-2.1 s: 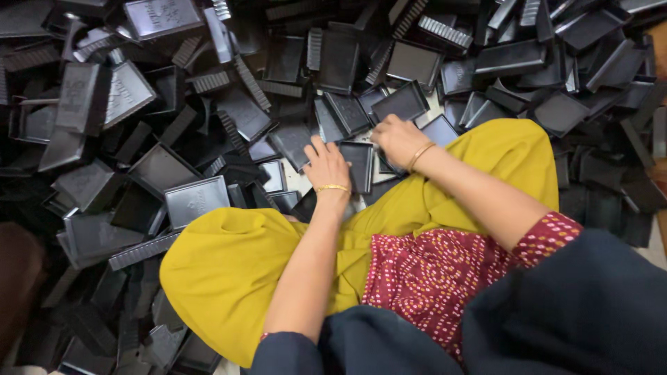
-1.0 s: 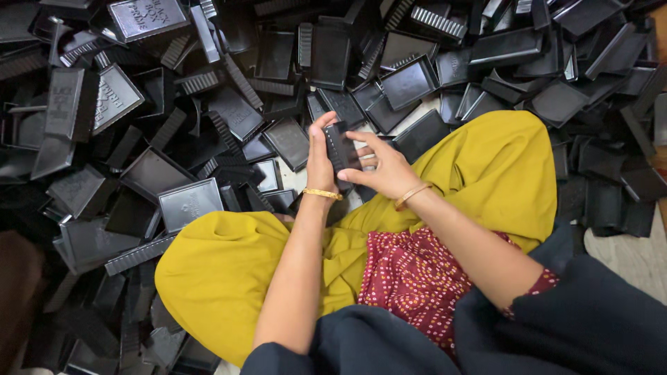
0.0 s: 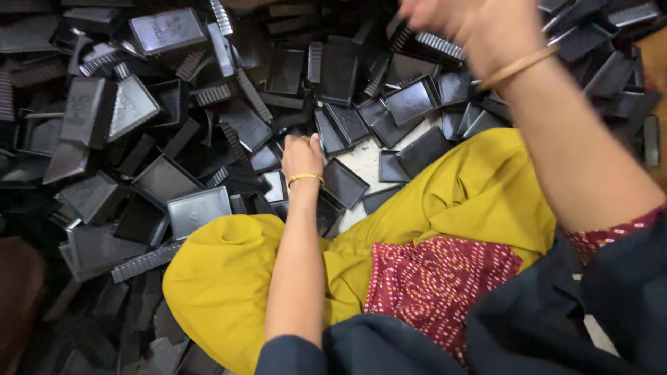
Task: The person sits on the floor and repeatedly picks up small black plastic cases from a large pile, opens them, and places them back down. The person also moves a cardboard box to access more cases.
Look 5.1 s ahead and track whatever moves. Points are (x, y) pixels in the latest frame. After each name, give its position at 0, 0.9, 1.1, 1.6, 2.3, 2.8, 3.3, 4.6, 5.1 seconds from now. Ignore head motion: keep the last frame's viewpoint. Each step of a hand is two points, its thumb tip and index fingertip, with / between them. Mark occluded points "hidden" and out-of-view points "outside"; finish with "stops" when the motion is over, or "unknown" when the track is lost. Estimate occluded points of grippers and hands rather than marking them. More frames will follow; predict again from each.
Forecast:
black ribbed plastic case lid: (296, 138) (336, 158) (343, 164) (342, 173) hidden hidden hidden hidden hidden
black plastic case tray: (343, 182) (352, 156) (356, 162) (348, 162) hidden hidden hidden hidden hidden
black plastic case lid: hidden hidden hidden hidden (328, 161) (314, 149) (334, 173) hidden hidden
glossy black plastic case tray: (412, 101) (412, 101) (412, 101) (412, 101) (396, 114) (411, 113) (348, 158) hidden hidden
black plastic case lid: hidden hidden hidden hidden (324, 215) (324, 215) (324, 215) (324, 206) (328, 161)
black plastic case tray: hidden hidden hidden hidden hidden hidden hidden (395, 166) (372, 180)
left hand: (319, 133)/(311, 135) (321, 128)/(342, 118) (328, 130)/(350, 120) (299, 128)/(322, 148) (313, 137)/(317, 129) (293, 135)/(295, 116) (309, 127)/(339, 125) (313, 190)/(308, 181) (309, 137)/(315, 129)

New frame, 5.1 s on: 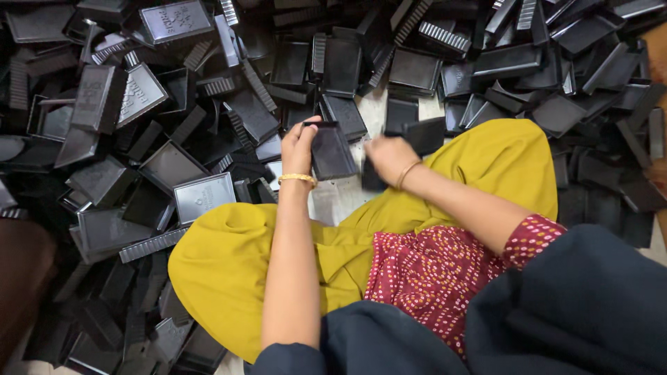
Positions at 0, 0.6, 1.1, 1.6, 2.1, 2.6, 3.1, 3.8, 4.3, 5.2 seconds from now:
black plastic case lid: (331, 151) (327, 149) (316, 141) (340, 145) (344, 156) (335, 160) hidden hidden hidden hidden
black plastic case tray: (375, 173) (365, 140) (380, 122) (356, 148) (355, 151) (339, 151) hidden hidden hidden hidden
black embossed plastic case lid: (99, 98) (99, 98) (99, 98) (99, 98) (99, 98) (99, 98) (99, 98) (99, 98) (99, 98) (151, 93)
left hand: (313, 129)/(319, 121) (308, 121)/(310, 118) (292, 113)/(298, 104) (321, 119)/(341, 114) (324, 118)/(348, 107) (296, 115)/(303, 135) (316, 149)/(302, 142) (334, 151)/(328, 137) (355, 156)/(337, 120) (210, 111)/(200, 94)
right hand: (379, 158)/(371, 151) (371, 149)/(385, 140) (384, 127)/(386, 113) (348, 176)/(359, 131) (346, 143)/(351, 118) (340, 174)/(341, 161) (423, 39)/(428, 7) (546, 51)/(568, 45) (437, 85)/(458, 59) (433, 109)/(441, 101)

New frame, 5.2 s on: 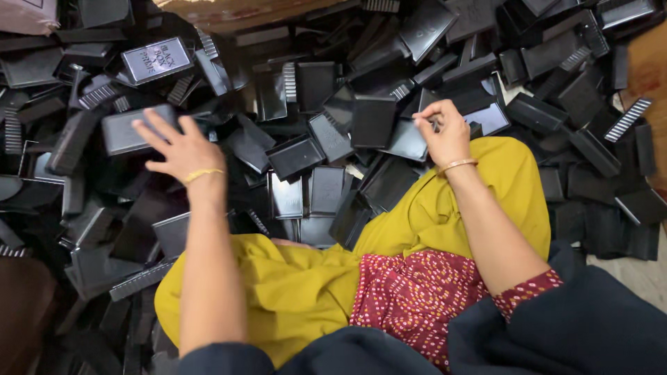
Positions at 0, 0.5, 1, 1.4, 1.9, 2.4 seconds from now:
black embossed plastic case lid: (138, 129) (336, 176) (313, 190) (315, 193) (326, 198) hidden
black plastic case tray: (425, 107) (428, 113) (329, 186) (331, 185) (331, 187) hidden
left hand: (199, 139)/(188, 123) (310, 181)/(314, 151) (298, 164)/(314, 150) (304, 170)/(317, 144) (289, 163)/(293, 181) (319, 172)/(298, 155)
right hand: (417, 124)/(425, 116) (445, 119)/(452, 103) (347, 219)/(351, 200) (341, 209)/(344, 174) (343, 214)/(345, 191) (401, 28)/(392, 9)

